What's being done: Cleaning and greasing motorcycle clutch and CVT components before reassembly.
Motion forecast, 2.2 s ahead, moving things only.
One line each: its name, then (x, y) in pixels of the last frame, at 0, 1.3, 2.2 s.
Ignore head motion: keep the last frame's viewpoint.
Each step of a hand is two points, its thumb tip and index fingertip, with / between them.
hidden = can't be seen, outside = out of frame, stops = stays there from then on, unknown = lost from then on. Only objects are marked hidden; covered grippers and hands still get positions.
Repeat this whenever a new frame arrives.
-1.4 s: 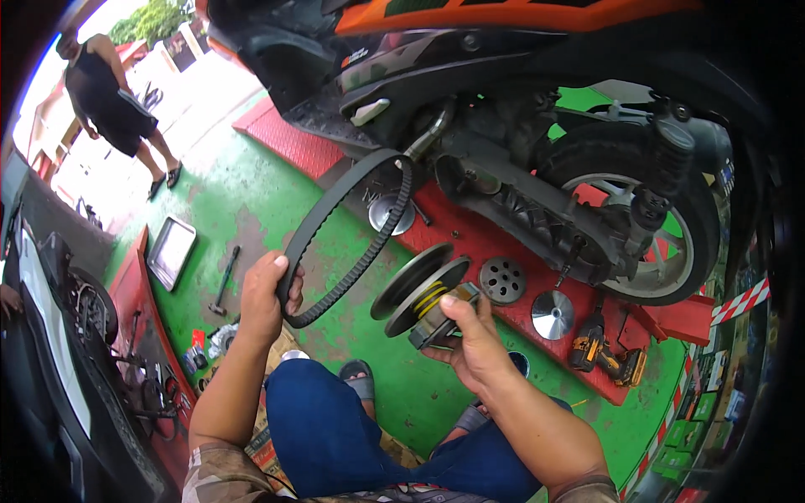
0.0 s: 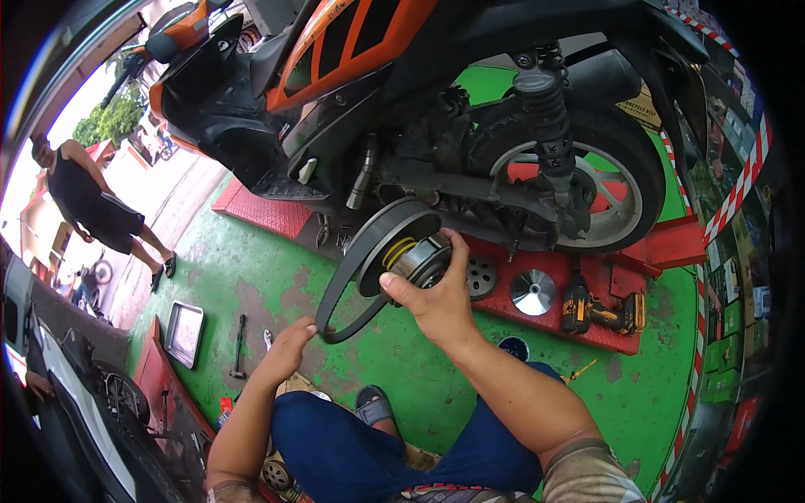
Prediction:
black toothed CVT drive belt: (352, 270) (361, 243) (307, 190)
clutch pulley assembly with yellow spring: (405, 255) (388, 264) (337, 228)
left hand: (309, 325)/(316, 329) (339, 294)/(360, 255) (292, 284)/(309, 237)
right hand: (387, 279)/(442, 231) (371, 297)/(423, 232) (407, 204)/(383, 199)

